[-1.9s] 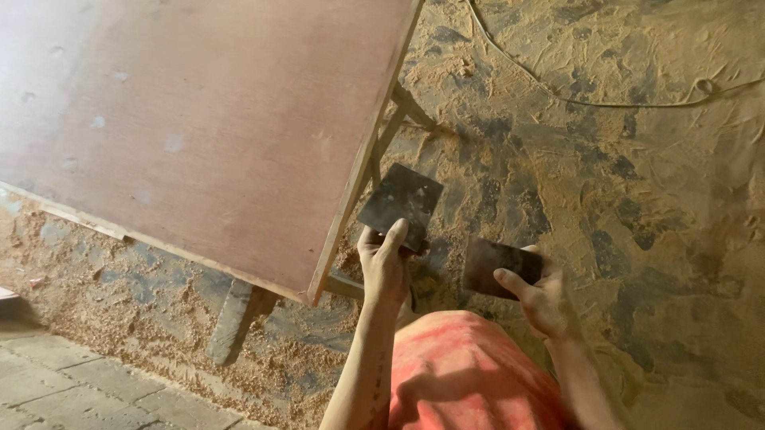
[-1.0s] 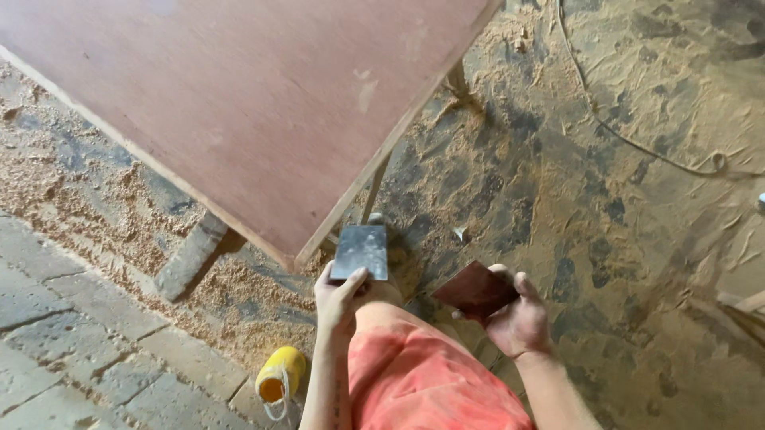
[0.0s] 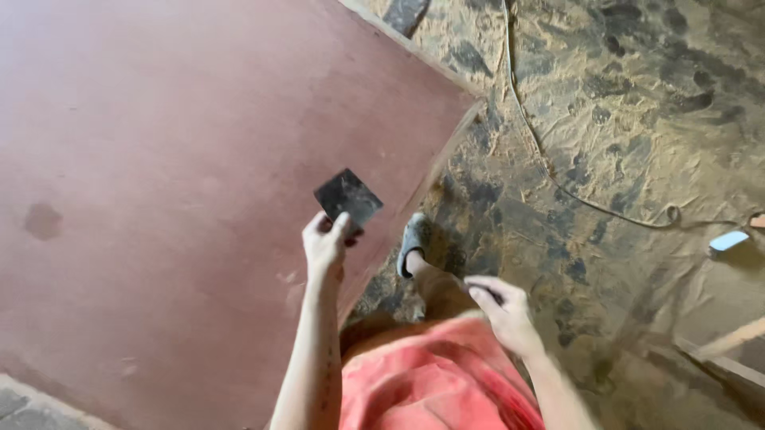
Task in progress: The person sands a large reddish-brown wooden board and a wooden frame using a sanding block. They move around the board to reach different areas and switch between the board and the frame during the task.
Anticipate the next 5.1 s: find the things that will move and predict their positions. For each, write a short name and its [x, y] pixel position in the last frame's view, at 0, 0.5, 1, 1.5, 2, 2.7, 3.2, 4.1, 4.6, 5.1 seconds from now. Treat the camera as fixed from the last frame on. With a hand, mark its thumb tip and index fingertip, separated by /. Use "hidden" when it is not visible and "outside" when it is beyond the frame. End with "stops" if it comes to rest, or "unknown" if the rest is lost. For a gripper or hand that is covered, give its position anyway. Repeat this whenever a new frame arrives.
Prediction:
dark rectangular metal scraper blade: [348, 198] [347, 177] [355, 175] [356, 174] [355, 177] [351, 176] [352, 174] [350, 176] [352, 177] [345, 176]
reddish-stained metal scraper blade: [483, 291] [396, 174] [385, 176] [381, 178] [373, 171] [373, 154] [367, 168] [367, 157] [365, 152] [497, 231]
left hand: [351, 205]/[353, 206] [352, 207]/[311, 173] [357, 201]/[329, 167] [360, 202]/[332, 168] [357, 199]/[329, 166] [354, 199]/[326, 165] [356, 201]/[328, 167] [354, 202]/[327, 167] [355, 214]/[328, 179] [340, 190]/[319, 161]
right hand: [472, 290]/[467, 279] [394, 201]/[385, 186] [379, 201]/[372, 188] [375, 197]/[368, 183] [365, 186]/[354, 173] [371, 178]/[362, 169] [364, 187]/[353, 179] [362, 176]/[351, 165] [359, 166]/[353, 153] [478, 221]/[483, 209]

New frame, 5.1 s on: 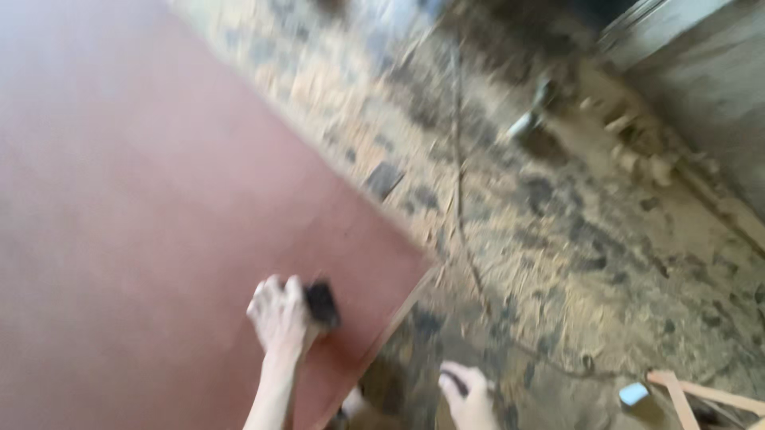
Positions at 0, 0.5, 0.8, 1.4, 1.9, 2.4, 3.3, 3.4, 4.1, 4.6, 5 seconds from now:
dark rectangular metal scraper blade: [319, 305] [307, 303] [310, 305] [309, 304] [321, 293] [308, 301] [336, 292] [334, 312] [332, 297] [401, 366] [399, 341]
reddish-stained metal scraper blade: [454, 381] [509, 376] [513, 374] [508, 379] [403, 324] [347, 299] [396, 380] [396, 380] [404, 377] [421, 376] [431, 426]
left hand: [311, 318]/[297, 287] [315, 327]/[280, 287] [323, 314]/[286, 276] [319, 317]/[286, 285] [335, 307]/[299, 273] [314, 309]/[293, 275] [329, 281]/[336, 276] [327, 298]/[330, 298] [324, 289]/[322, 291] [389, 347]/[391, 345] [389, 327]/[391, 326]
right hand: [438, 368]/[442, 355] [495, 362]/[497, 351] [498, 359]/[499, 348] [489, 362]/[490, 354] [399, 310]/[411, 303] [335, 297]/[351, 289] [382, 368]/[400, 350] [391, 372]/[406, 360] [401, 367]/[412, 361] [425, 350]/[410, 359] [434, 400]/[426, 399]

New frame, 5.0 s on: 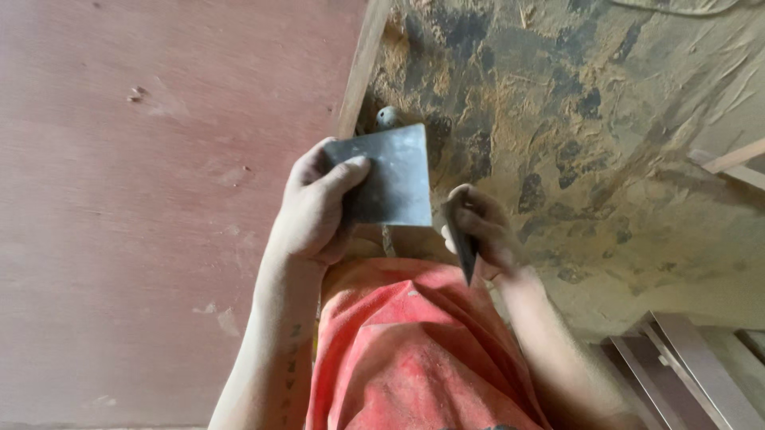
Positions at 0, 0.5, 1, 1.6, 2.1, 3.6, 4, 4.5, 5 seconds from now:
dark rectangular metal scraper blade: [381, 176] [395, 173] [217, 223] [224, 229] [232, 223] [232, 221] [243, 216] [232, 216] [221, 218]
reddish-stained metal scraper blade: [460, 239] [420, 260] [463, 221] [316, 259] [260, 241] [225, 212] [239, 196] [240, 213] [239, 207]
left hand: [359, 161]/[362, 157] [377, 166]/[379, 160] [225, 242]/[211, 246] [249, 257]/[177, 236] [258, 245]/[193, 222] [262, 244]/[198, 220] [268, 242]/[207, 211] [261, 245]/[199, 214] [236, 233]/[170, 212]
right hand: [460, 212]/[452, 204] [409, 250]/[411, 216] [478, 222]/[483, 196] [315, 273]/[307, 250] [269, 263]/[250, 251] [243, 241]/[224, 228] [256, 230]/[240, 211] [268, 251]/[247, 238] [276, 240]/[247, 235]

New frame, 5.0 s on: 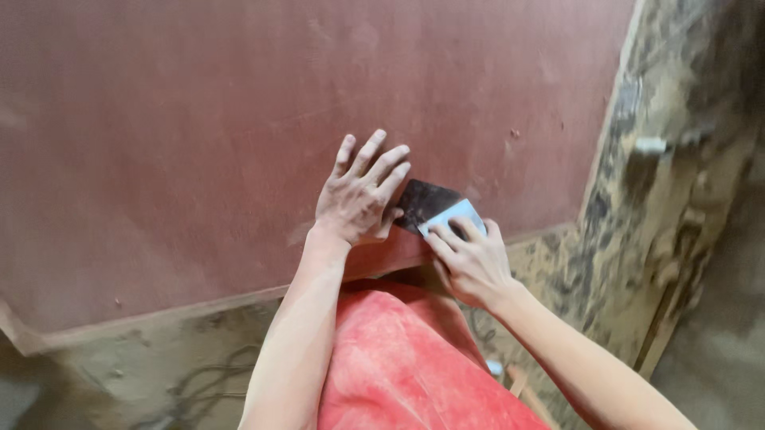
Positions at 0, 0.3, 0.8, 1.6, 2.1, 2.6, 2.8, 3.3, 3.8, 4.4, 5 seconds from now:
dark rectangular metal scraper blade: [424, 204] [417, 198] [415, 173] [412, 177] [418, 177] [411, 167] [410, 162] [416, 166] [414, 190] [403, 223] [388, 270]
reddish-stained metal scraper blade: [453, 220] [452, 193] [447, 202] [431, 203] [442, 201] [423, 185] [420, 186] [437, 194] [424, 172] [500, 188] [521, 226]
left hand: [394, 210]/[407, 163] [395, 192]/[364, 152] [427, 207]/[361, 247] [425, 208]/[404, 206] [426, 204]/[389, 209] [432, 204]/[406, 203] [435, 205]/[408, 205] [429, 203]/[418, 205] [435, 213]/[419, 207] [393, 248]/[351, 267] [381, 268]/[371, 253]
right hand: [429, 249]/[422, 227] [443, 232]/[429, 211] [454, 232]/[435, 223] [429, 220]/[413, 211] [443, 220]/[427, 211] [436, 211]/[421, 203] [431, 213]/[416, 204] [431, 215]/[417, 202] [425, 200]/[409, 190] [494, 195]/[489, 176] [520, 228]/[509, 217]

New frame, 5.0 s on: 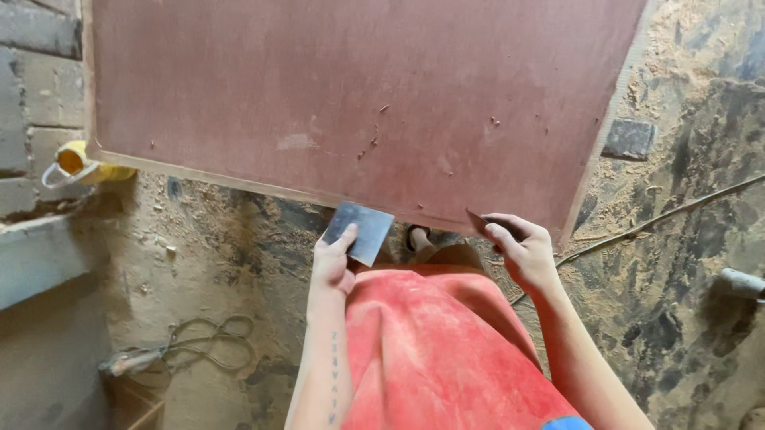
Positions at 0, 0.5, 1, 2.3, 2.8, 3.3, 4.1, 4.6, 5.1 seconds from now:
dark rectangular metal scraper blade: [360, 232] [432, 221] [424, 189] [183, 185] [68, 133] [93, 78] [125, 79] [126, 81] [107, 85]
reddish-stained metal scraper blade: [493, 227] [467, 234] [507, 224] [343, 234] [268, 159] [17, 67] [62, 63] [63, 59] [64, 51]
left hand: [353, 223]/[352, 213] [421, 216]/[425, 197] [403, 170]/[416, 174] [184, 184]/[190, 179] [63, 127]/[67, 121] [91, 82]/[100, 84] [112, 93]/[118, 113] [115, 93]/[126, 107] [90, 84]/[106, 99]
right hand: [489, 225]/[484, 217] [473, 203]/[470, 213] [508, 224]/[517, 223] [356, 215]/[344, 215] [274, 139]/[271, 139] [12, 82]/[15, 64] [51, 79]/[53, 64] [53, 73]/[57, 60] [55, 65]/[60, 53]

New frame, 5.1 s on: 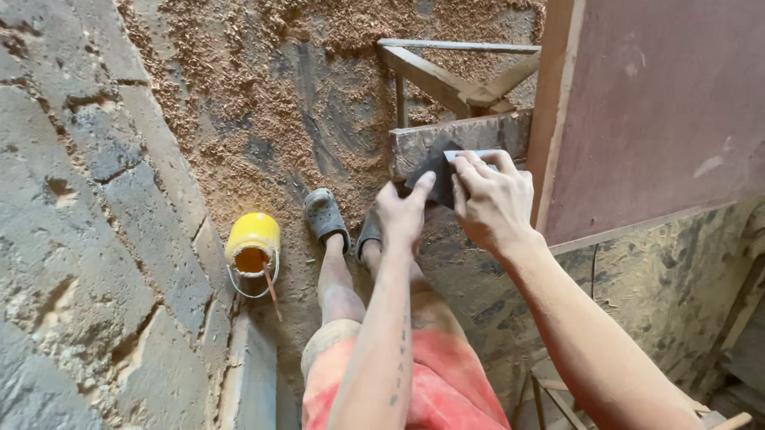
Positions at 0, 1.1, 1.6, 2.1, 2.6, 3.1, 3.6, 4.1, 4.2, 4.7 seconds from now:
dark rectangular metal scraper blade: [435, 171] [430, 167] [451, 153] [445, 163] [440, 164] [436, 179] [415, 175] [419, 178] [418, 174] [429, 174]
reddish-stained metal scraper blade: [471, 158] [453, 151] [458, 164] [453, 162] [457, 148] [458, 150] [475, 144] [541, 134] [536, 129] [465, 139]
left hand: [427, 178]/[420, 185] [430, 176]/[420, 190] [437, 173]/[434, 180] [448, 181]/[448, 188] [444, 180]/[442, 185] [427, 173]/[420, 189] [427, 159]/[399, 152] [434, 165]/[398, 165] stops
right hand: [457, 178]/[454, 162] [441, 182]/[440, 162] [438, 179]/[436, 160] [438, 173]/[440, 163] [444, 174]/[442, 159] [452, 172]/[449, 159] [449, 159]/[426, 121] [440, 124]/[440, 83] [439, 125]/[436, 84] [447, 157]/[443, 144]

